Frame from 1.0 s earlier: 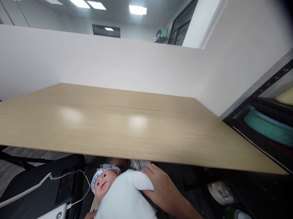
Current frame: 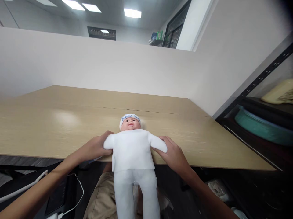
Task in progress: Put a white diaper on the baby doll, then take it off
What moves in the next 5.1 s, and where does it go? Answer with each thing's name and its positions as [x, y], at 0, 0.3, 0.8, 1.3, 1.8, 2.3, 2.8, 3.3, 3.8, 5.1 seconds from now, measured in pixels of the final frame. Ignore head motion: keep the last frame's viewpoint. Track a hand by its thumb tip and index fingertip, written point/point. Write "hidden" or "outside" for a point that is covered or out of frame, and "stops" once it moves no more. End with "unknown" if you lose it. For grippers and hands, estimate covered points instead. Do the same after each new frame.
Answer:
baby doll in white outfit: [134, 163] [133, 158] [134, 127] [133, 113] [133, 108] stops
left hand: [111, 150]/[115, 137] [110, 144]/[109, 140] [120, 121]/[117, 119] [121, 109]/[117, 106] [121, 105]/[116, 101] [116, 106]/[113, 102] [109, 104]/[108, 104] [108, 103]/[107, 105] [107, 103]/[106, 105] [138, 181]/[138, 185]
right hand: [155, 145]/[157, 142] [154, 145]/[157, 144] [149, 122]/[152, 122] [145, 110]/[148, 111] [144, 107]/[147, 105] [149, 109]/[150, 106] [155, 108]/[156, 108] [156, 109]/[156, 110] [156, 108]/[157, 110] [149, 175]/[150, 175]

